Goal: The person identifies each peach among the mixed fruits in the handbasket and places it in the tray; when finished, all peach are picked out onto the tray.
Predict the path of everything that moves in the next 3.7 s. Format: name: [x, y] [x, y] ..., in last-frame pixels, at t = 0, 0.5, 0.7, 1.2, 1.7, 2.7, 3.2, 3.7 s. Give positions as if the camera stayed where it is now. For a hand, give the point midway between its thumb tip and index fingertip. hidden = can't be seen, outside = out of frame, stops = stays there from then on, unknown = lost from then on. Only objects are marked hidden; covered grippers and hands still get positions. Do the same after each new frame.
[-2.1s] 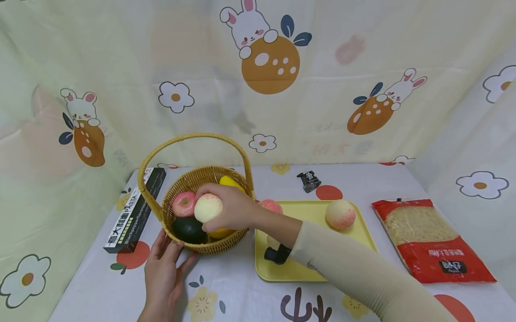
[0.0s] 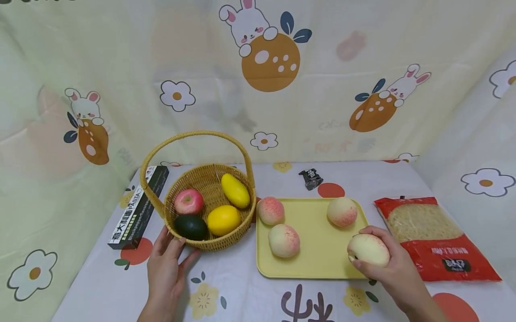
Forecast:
pale yellow and pink peach: [368, 251] [363, 251] [362, 251] [358, 251] [356, 253] [353, 250] [348, 245] [340, 248]
right hand: [361, 241] [357, 241] [355, 240] [352, 241] [350, 242] [349, 241] [355, 238] [361, 237]

